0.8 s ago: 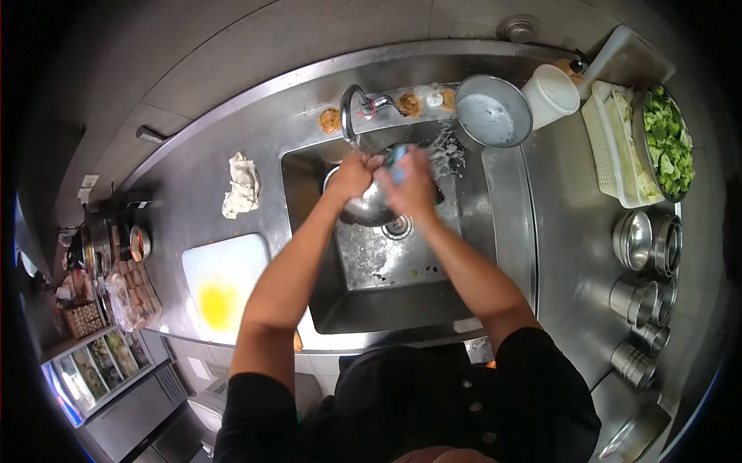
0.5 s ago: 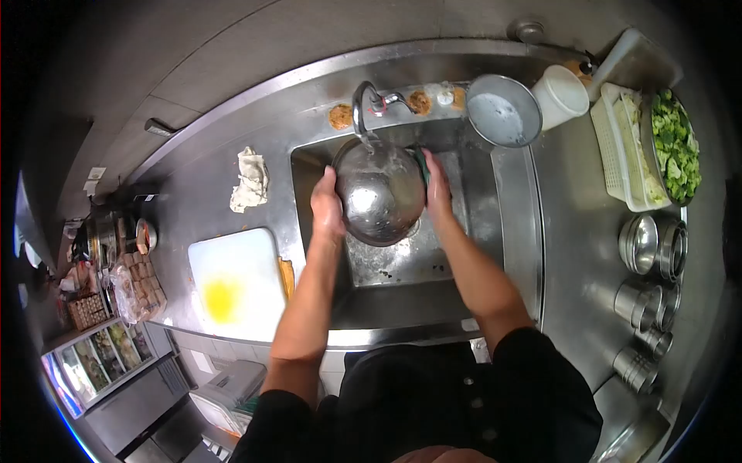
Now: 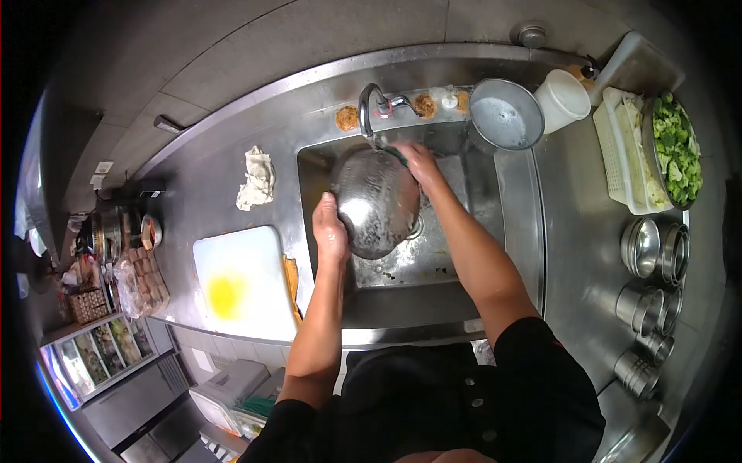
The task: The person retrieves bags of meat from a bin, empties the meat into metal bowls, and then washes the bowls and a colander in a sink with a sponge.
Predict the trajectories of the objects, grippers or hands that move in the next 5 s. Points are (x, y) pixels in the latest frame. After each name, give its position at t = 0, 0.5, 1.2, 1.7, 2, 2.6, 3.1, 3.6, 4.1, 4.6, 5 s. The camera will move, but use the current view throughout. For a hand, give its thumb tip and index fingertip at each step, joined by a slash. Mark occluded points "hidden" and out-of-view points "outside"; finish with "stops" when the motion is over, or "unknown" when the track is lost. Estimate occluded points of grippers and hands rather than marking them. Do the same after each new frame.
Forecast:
large stainless steel bowl: (374, 203) (375, 210) (388, 190) (404, 180) (377, 196) (371, 213) (385, 186) (401, 199) (390, 184) (376, 189) (405, 193)
blue and green sponge: (397, 154) (391, 160) (409, 211) (457, 170) (442, 181) (395, 177) (426, 174) (397, 166) (440, 183) (386, 190) (429, 163)
left hand: (329, 189)/(349, 187) (331, 198)/(348, 197) (365, 163)/(373, 168) (355, 167)/(365, 181) (344, 220)/(341, 202) (342, 221)/(336, 194) (351, 199)/(347, 179) (386, 162)/(382, 157) (369, 208)/(366, 195) (354, 206)/(350, 192) (405, 163)/(388, 154)
right hand: (396, 146)/(389, 147) (385, 156)/(381, 155) (396, 219)/(418, 186) (439, 172)/(451, 175) (445, 155)/(438, 160) (390, 180)/(395, 158) (413, 177)/(428, 168) (412, 161)/(408, 152) (429, 185)/(449, 169) (385, 196)/(385, 185) (414, 177)/(418, 165)

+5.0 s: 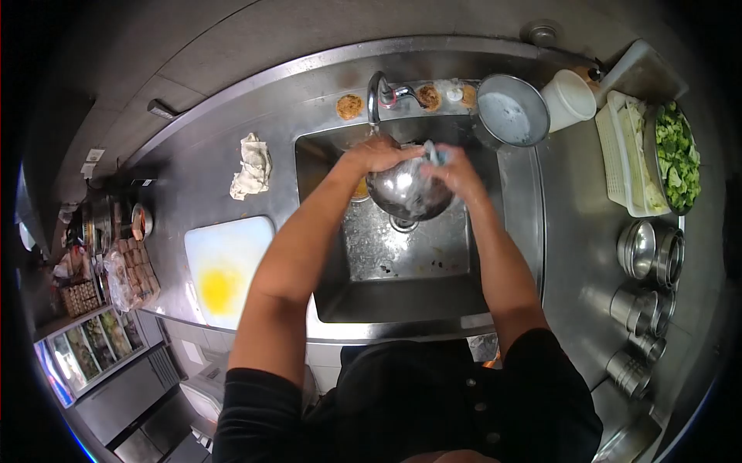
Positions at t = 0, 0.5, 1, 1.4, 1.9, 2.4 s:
large stainless steel bowl: (408, 185) (376, 178) (366, 195) (373, 202) (371, 203) (358, 191)
blue and green sponge: (434, 155) (430, 168) (403, 157) (400, 154) (361, 168) (368, 173)
left hand: (410, 155)/(391, 145) (332, 161)/(350, 157) (320, 185)/(339, 177) (331, 190)/(348, 185) (346, 173)/(359, 184) (336, 184)/(351, 193)
right hand: (418, 170)/(423, 157) (427, 171)/(426, 154) (401, 153)/(397, 140) (400, 157)/(397, 150) (367, 166)/(358, 148) (372, 177)/(366, 158)

